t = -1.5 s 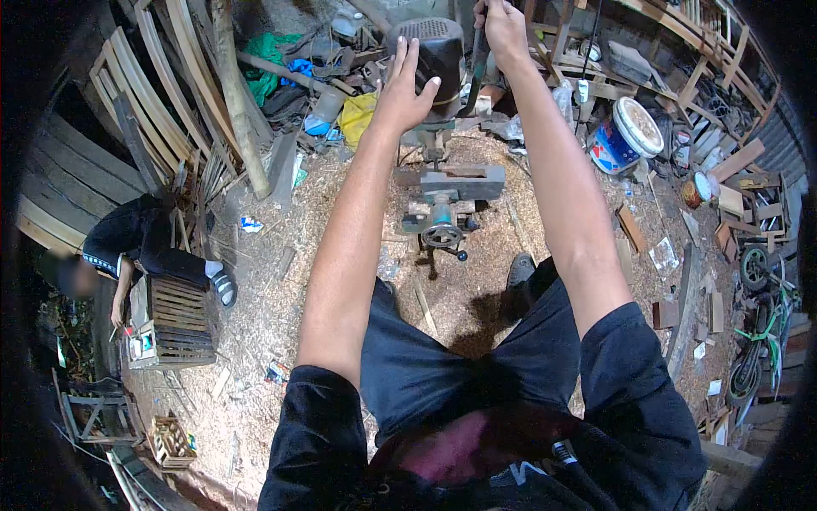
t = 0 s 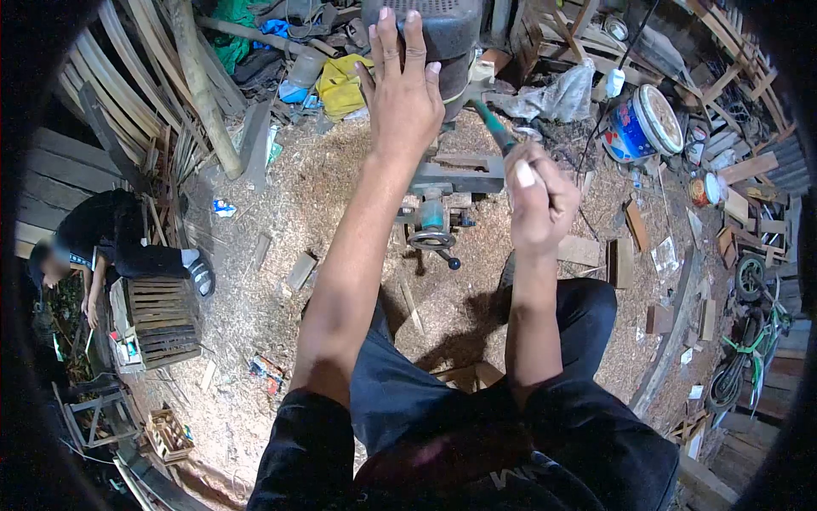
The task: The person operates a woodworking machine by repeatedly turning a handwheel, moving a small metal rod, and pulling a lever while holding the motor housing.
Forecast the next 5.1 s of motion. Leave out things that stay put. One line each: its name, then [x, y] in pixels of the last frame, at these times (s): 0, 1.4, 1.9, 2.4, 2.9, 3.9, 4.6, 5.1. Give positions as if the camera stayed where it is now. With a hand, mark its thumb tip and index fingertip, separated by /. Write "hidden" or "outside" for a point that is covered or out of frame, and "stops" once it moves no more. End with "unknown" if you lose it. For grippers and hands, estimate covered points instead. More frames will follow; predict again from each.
teal lever with black grip: [500, 133] [500, 159] [486, 182] [479, 181] [491, 140] [482, 51] stops
dark grey motor housing: [428, 45] [419, 67] stops
left hand: [440, 62]/[412, 12] [430, 239]/[425, 224] [432, 238]/[423, 230] [432, 238]/[424, 228] [426, 250]/[420, 224] [457, 266]/[423, 223] [432, 268]/[421, 225] [409, 201]/[397, 179]
right hand: [521, 161]/[518, 183] [491, 220]/[508, 215] [473, 247]/[485, 236] [464, 243]/[478, 235] [488, 197]/[496, 179] [491, 239]/[496, 237] [475, 255]/[481, 250] [484, 178]/[486, 180]

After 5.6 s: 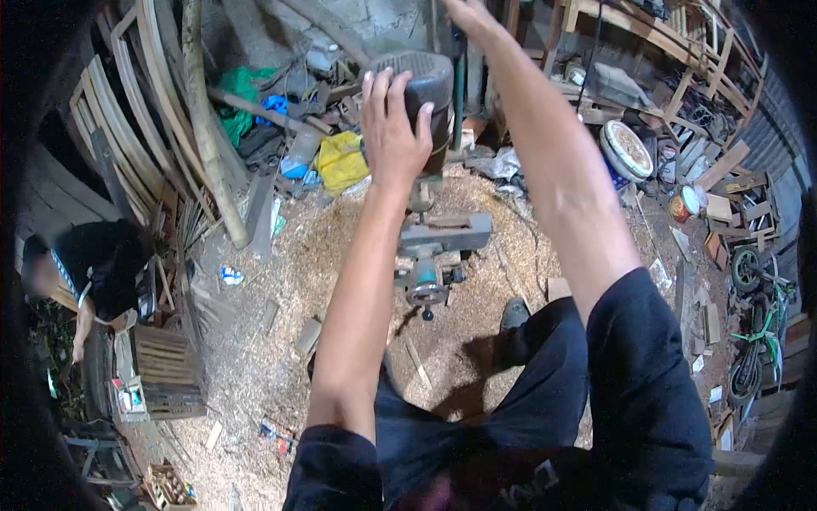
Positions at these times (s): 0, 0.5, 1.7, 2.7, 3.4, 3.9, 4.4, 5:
teal lever with black grip: [460, 64] [470, 114] [461, 100] [462, 109] [458, 116] stops
small metal rod with black ball knob: [428, 310] [428, 310] [428, 310] [428, 310] [435, 308] [445, 308] [448, 308] [453, 310]
dark grey motor housing: [414, 105] [415, 123] [408, 155] [408, 155] [408, 155] [408, 155] [408, 155] [411, 114]
left hand: [429, 104]/[406, 73] [425, 145]/[403, 97] [408, 276]/[399, 261] [415, 306]/[408, 295] [402, 289]/[403, 291] [412, 297]/[411, 289] [415, 299]/[410, 288] [402, 111]/[367, 82]
right hand: outside/[453, 5] [491, 47]/[474, 73] [481, 22]/[467, 43] [487, 95]/[495, 69] [428, 310]/[440, 307] [452, 306]/[459, 314] [455, 312]/[461, 313] [475, 91]/[482, 95]

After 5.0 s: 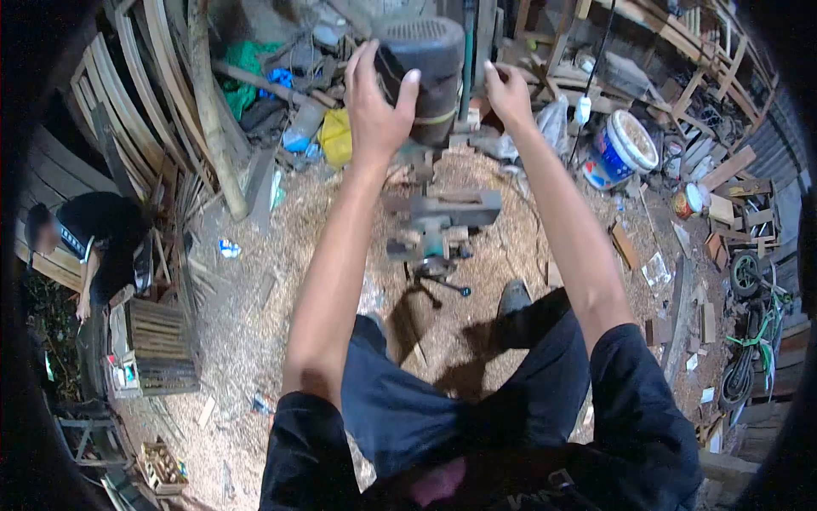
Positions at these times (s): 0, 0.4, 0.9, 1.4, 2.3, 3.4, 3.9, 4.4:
teal lever with black grip: [467, 57] [468, 38] [486, 73] [485, 78] [490, 108] [479, 140] [471, 158] [471, 184]
dark grey motor housing: [423, 74] [421, 59] [424, 86] [425, 82] [422, 78] [418, 98] stops
left hand: [413, 73]/[379, 44] [441, 46]/[414, 32] [431, 70]/[410, 42] [451, 112]/[410, 53] [444, 112]/[408, 65] [432, 257]/[425, 241] [439, 266]/[436, 260] [440, 265]/[436, 256]
right hand: [486, 64]/[492, 69] outside/[475, 1] outside/[481, 8] outside/[475, 20] [506, 78]/[502, 104] [476, 154]/[491, 167] [485, 185]/[501, 191] [480, 222]/[494, 226]

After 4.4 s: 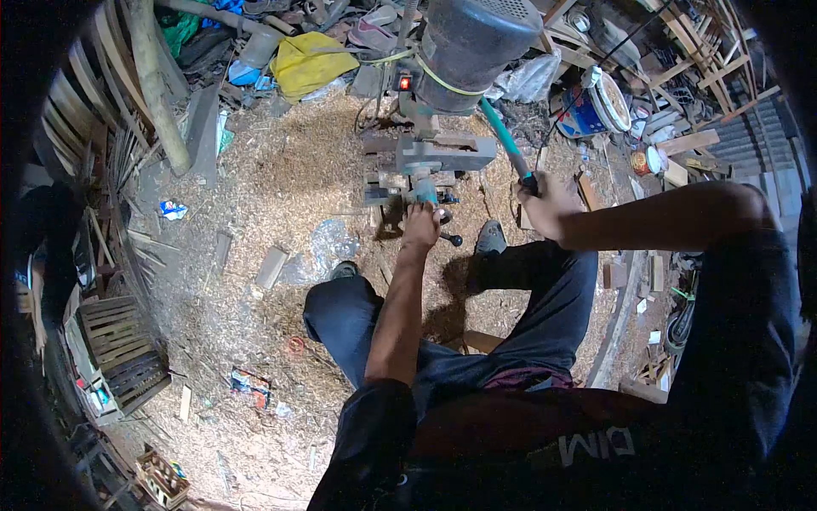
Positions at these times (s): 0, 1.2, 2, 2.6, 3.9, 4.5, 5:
teal lever with black grip: [507, 143] [471, 156] [499, 156] [552, 49] [552, 49] [552, 49] [563, 36]
dark grey motor housing: [470, 49] [470, 49] [470, 49] [470, 49] [470, 49] [516, 18] [515, 29]
left hand: [437, 215]/[430, 204] [439, 210]/[433, 206] [436, 223]/[431, 202] [434, 234]/[423, 211] [429, 214]/[418, 210] [548, 9]/outside [543, 19]/outside
right hand: [517, 186]/[527, 189] [469, 220]/[480, 216] [502, 215]/[514, 194] [599, 53]/[582, 41] [448, 237]/[453, 236] outside outside

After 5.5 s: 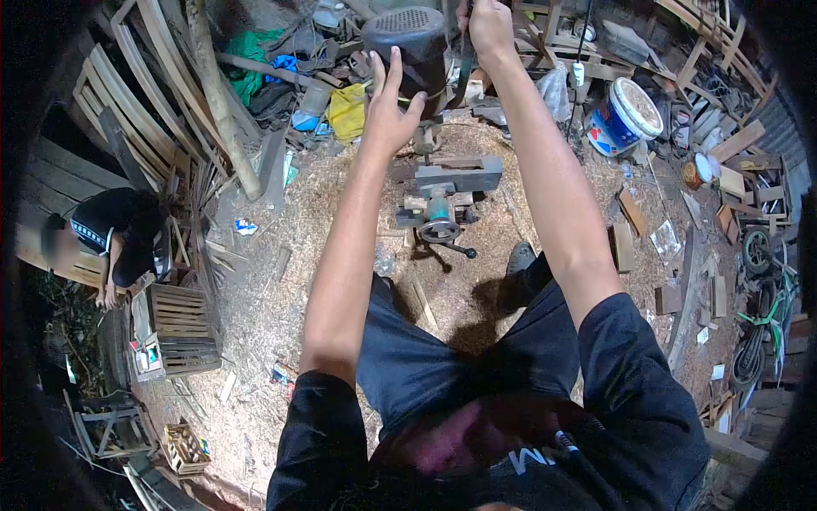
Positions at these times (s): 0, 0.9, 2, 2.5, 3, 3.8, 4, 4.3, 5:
teal lever with black grip: [466, 57] [469, 129] [448, 66] [448, 66] [448, 66] [448, 66] [445, 3] outside [466, 134]
dark grey motor housing: [408, 57] [407, 77] [407, 77] [407, 77] [407, 77] [416, 26] [410, 23] [408, 27] [412, 71]
left hand: [422, 94]/[394, 46] [436, 220]/[430, 210] [440, 228]/[433, 214] [432, 227]/[427, 215] [428, 226]/[425, 214] [405, 3]/outside [404, 4]/outside [407, 13]/[396, 4] [409, 103]/[399, 85]
right hand: outside/[458, 9] [461, 154]/[470, 153] [501, 89]/[492, 85] [479, 233]/[488, 244] [455, 231]/[460, 245] [473, 13]/[470, 26] [450, 12]/[443, 37] outside [488, 202]/[480, 205]

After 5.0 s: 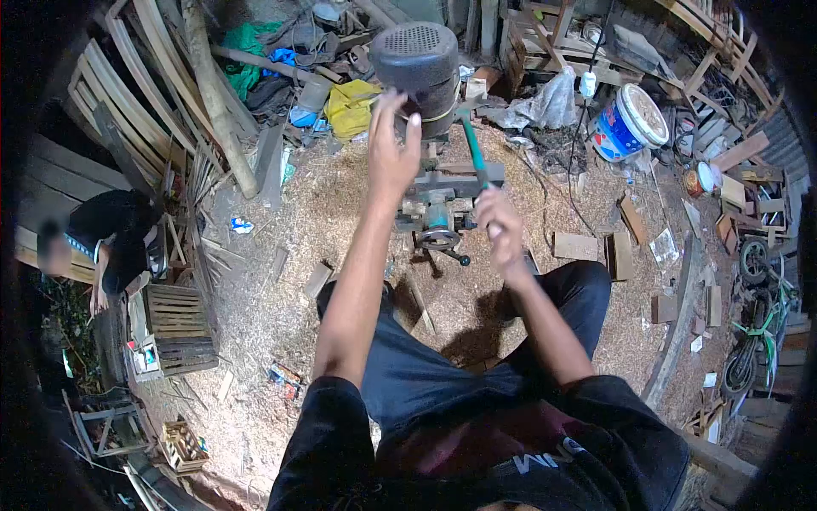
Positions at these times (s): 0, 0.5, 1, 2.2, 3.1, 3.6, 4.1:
teal lever with black grip: [477, 160] [485, 171] [473, 189] [468, 63] [468, 63] [472, 65] [478, 69]
left hand: [416, 118]/[404, 97] [417, 224]/[413, 212] [424, 247]/[419, 237] [423, 239]/[423, 230] [392, 150]/[387, 140] unknown
right hand: [496, 230]/[486, 228] [493, 176]/[484, 181] [474, 245]/[477, 243] [460, 253]/[465, 256] [492, 115]/[500, 116] unknown

